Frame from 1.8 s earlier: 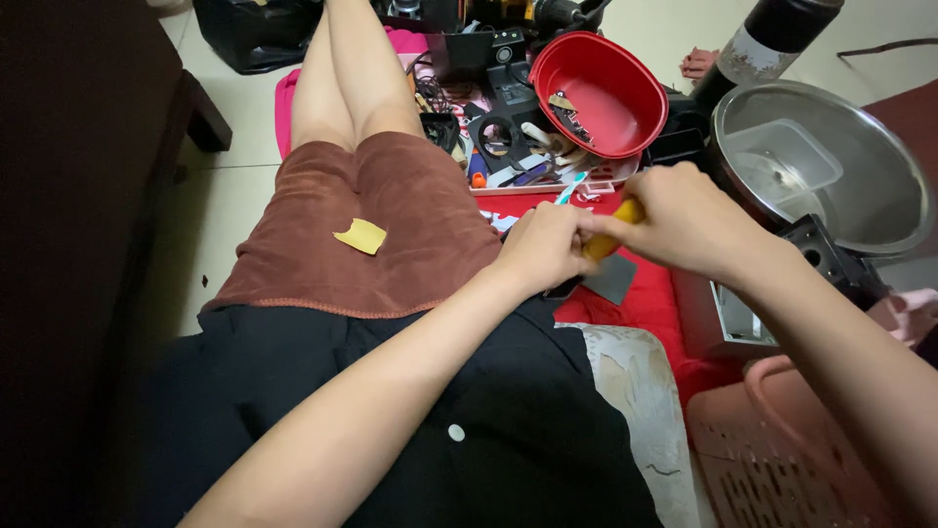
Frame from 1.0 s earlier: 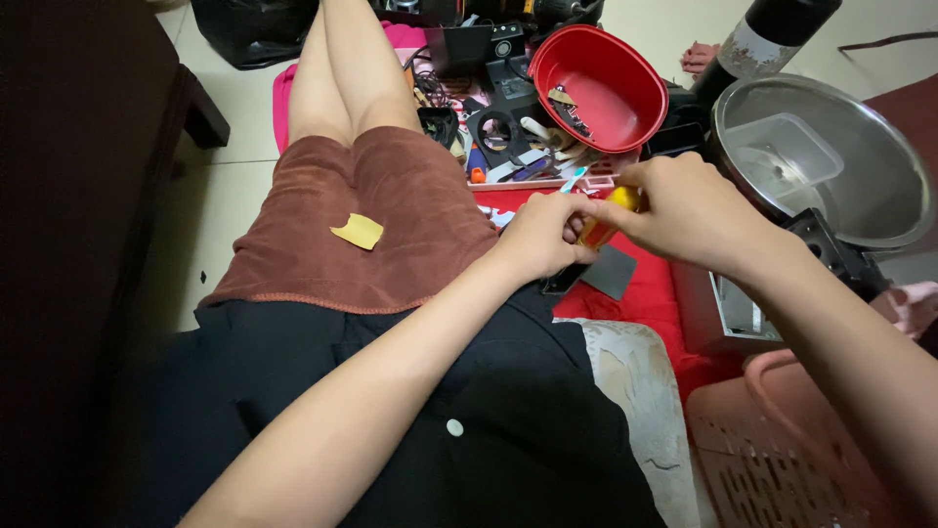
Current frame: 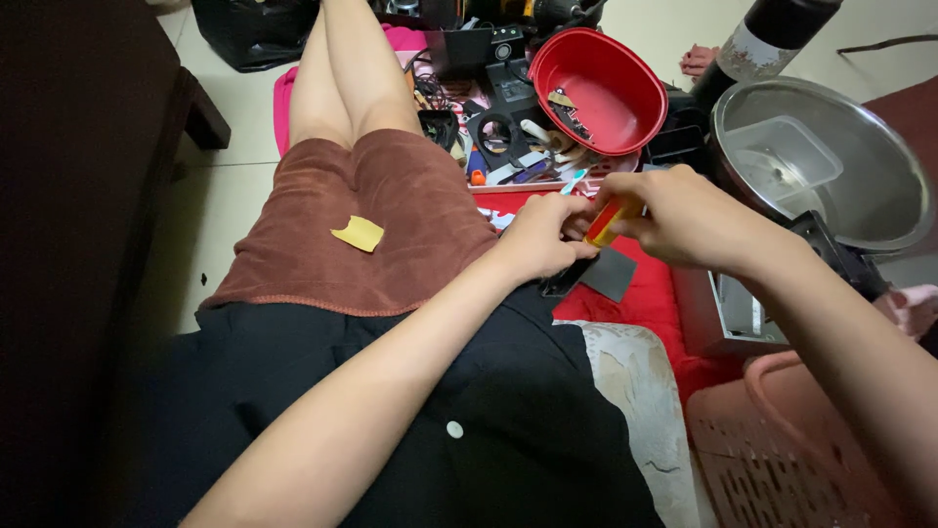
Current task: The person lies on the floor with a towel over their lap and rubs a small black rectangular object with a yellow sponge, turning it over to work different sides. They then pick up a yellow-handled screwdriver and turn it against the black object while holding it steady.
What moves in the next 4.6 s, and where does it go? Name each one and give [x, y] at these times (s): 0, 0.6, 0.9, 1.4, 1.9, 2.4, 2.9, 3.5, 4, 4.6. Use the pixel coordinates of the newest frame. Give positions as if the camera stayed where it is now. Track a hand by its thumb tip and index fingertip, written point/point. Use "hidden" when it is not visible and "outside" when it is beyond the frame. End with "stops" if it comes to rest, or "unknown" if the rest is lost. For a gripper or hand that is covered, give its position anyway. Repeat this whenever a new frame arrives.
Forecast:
small black plastic speaker housing: [563, 279] [563, 280] [561, 282] [562, 283] [563, 285] [568, 257] stops
left hand: [596, 258]/[600, 226] [596, 259]/[595, 229] [598, 269]/[597, 235] [594, 265]/[600, 231] [599, 276]/[589, 245] [548, 248]/[536, 197] [537, 238]/[532, 220] [530, 248]/[532, 208] [533, 244]/[524, 213] [531, 241]/[535, 235]
right hand: [619, 230]/[604, 205] [601, 232]/[597, 214] [603, 228]/[617, 218] [604, 217]/[624, 212] [597, 235]/[616, 218] [614, 249]/[612, 228] [607, 250]/[611, 234] [603, 252]/[605, 233] [611, 249]/[612, 233] [611, 248]/[613, 234]

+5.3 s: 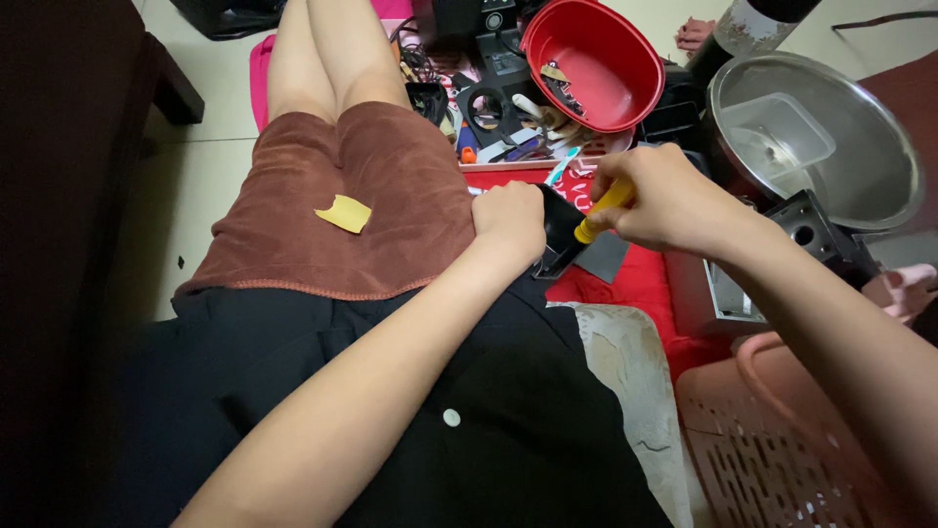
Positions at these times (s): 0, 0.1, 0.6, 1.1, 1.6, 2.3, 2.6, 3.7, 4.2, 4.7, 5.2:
yellow-handled screwdriver: [601, 211] [603, 211] [622, 199] [631, 188] [642, 190] [617, 209] [618, 209] [611, 219] [602, 230] [611, 228] [604, 225]
left hand: [520, 218]/[523, 214] [519, 218]/[522, 212] [514, 216]/[518, 201] [534, 241]/[548, 220] [541, 236]/[544, 228] [538, 258]/[545, 250] [540, 263]/[547, 252] [555, 254]/[556, 245] [569, 219]/[565, 227] [549, 155]/[547, 155] [595, 76]/[582, 33]
right hand: [597, 224]/[602, 208] [601, 225]/[606, 209] [615, 213]/[624, 194] [630, 202]/[639, 178] [651, 205]/[647, 184] [613, 219]/[619, 207] [614, 220]/[620, 208] [607, 229]/[612, 208] [605, 244]/[597, 216] [614, 244]/[603, 217] [601, 234]/[604, 219]

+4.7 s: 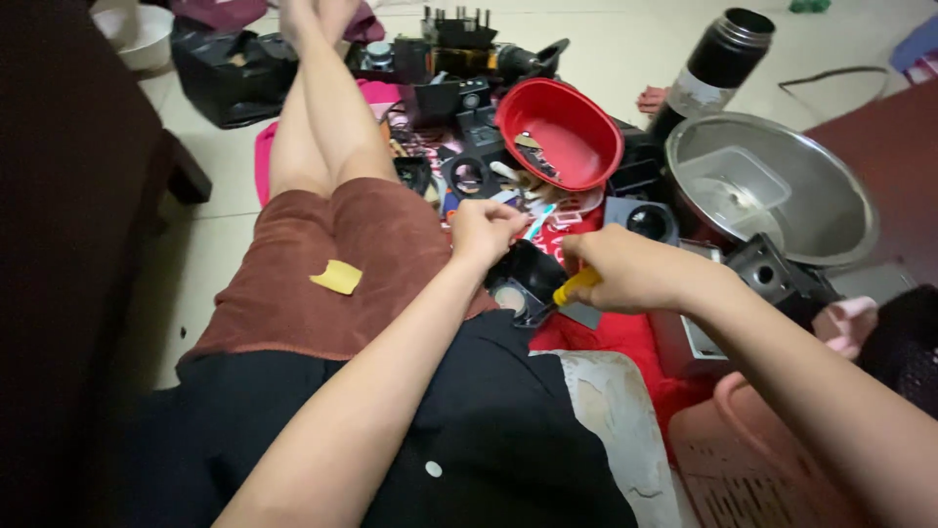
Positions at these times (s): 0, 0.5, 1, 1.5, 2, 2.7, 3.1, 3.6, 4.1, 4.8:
yellow-handled screwdriver: [576, 285] [570, 282] [566, 279] [551, 273] [549, 254] [536, 271] [546, 264] [543, 270] [545, 269] [523, 282]
small black plastic speaker housing: [525, 285] [525, 285] [527, 280] [509, 284] [520, 305] [530, 312] [530, 307] [533, 308] [536, 310] [525, 316]
left hand: [521, 218]/[519, 219] [557, 146]/[543, 111] [540, 244]/[527, 236] [488, 246]/[495, 243] [511, 266]/[518, 256] [514, 272]/[520, 261] [513, 270]/[518, 259] [511, 269]/[517, 260] [511, 269]/[518, 261] [502, 267]/[507, 259]
right hand: [579, 299]/[569, 274] [567, 290]/[570, 276] [566, 303]/[562, 274] [552, 289]/[549, 267] [545, 268]/[549, 251] [521, 289]/[532, 269] [534, 276]/[543, 264] [533, 278]/[542, 264] [537, 274]/[545, 265] [509, 302]/[520, 282]

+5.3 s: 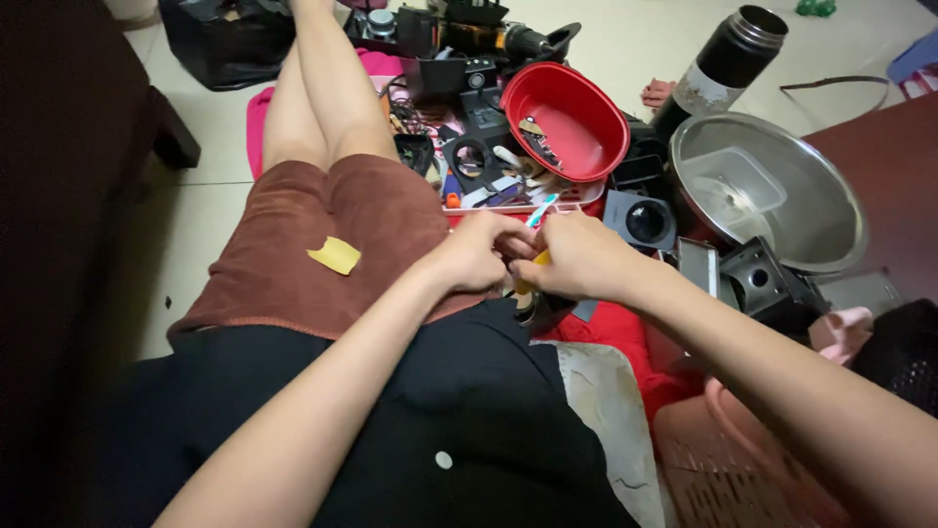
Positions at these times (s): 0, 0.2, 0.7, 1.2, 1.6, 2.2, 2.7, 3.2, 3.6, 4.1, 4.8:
yellow-handled screwdriver: [533, 270] [524, 259] [520, 254] [528, 252] [525, 267] [519, 261] [515, 242] [518, 247] [517, 242] [513, 259] [523, 246]
small black plastic speaker housing: [542, 305] [545, 305] [546, 302] [547, 307] [539, 308] [527, 301] [506, 270] [506, 270] [506, 270] [506, 270] [531, 290]
left hand: [509, 287]/[538, 250] [523, 305]/[534, 256] [520, 274]/[521, 249] [512, 293]/[514, 260] [519, 304]/[519, 261] [482, 291]/[475, 287] [238, 265]/[209, 242] [212, 244]/[213, 222] [319, 241]/[324, 231] [450, 246]/[449, 222] [539, 271]/[528, 247]
right hand: [521, 272]/[546, 275] [509, 274]/[519, 263] [506, 270]/[514, 254] [514, 276]/[526, 260] [530, 291]/[514, 270] [521, 281]/[517, 264] [514, 262]/[516, 242] [529, 266]/[519, 254] [520, 260]/[519, 248] [544, 266]/[513, 253] [509, 229]/[479, 202]

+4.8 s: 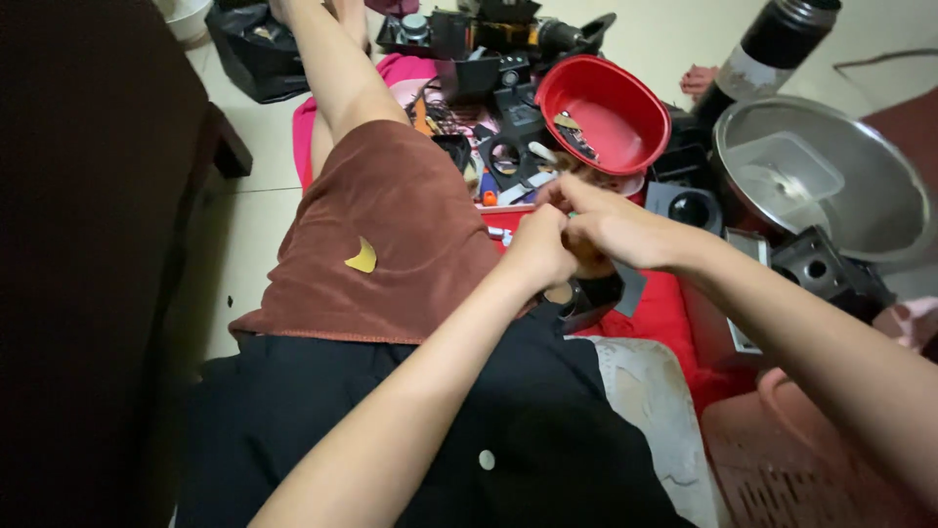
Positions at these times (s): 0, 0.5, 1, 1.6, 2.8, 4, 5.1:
yellow-handled screwdriver: [580, 252] [582, 243] [582, 247] [573, 256] [559, 250] [566, 250] [566, 250]
left hand: [593, 274]/[580, 250] [589, 287]/[581, 244] [582, 298]/[570, 247] [564, 298]/[574, 235] [573, 303]/[559, 252] [575, 291]/[574, 253] [570, 305]/[558, 259]
right hand: [567, 236]/[533, 208] [590, 261]/[598, 248] [573, 274]/[605, 261] [576, 280]/[563, 268] [558, 255]/[562, 237] [574, 262]/[567, 241] [556, 243]/[574, 215]

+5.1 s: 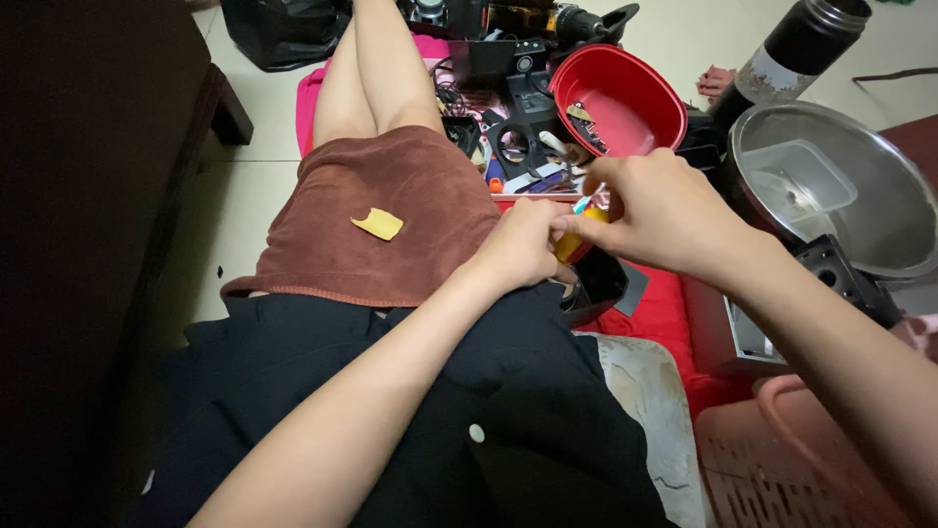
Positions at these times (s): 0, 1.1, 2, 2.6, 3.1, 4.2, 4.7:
left hand: [576, 293]/[568, 246] [568, 276]/[577, 244] [579, 289]/[565, 249] [572, 276]/[571, 244] [582, 286]/[579, 243] [583, 284]/[571, 244] [572, 279]/[578, 237]
right hand: [569, 227]/[589, 201] [578, 243]/[577, 220] [578, 243]/[581, 224] [577, 238]/[575, 222] [576, 251]/[576, 227] [577, 242]/[590, 224] [584, 251]/[592, 229]

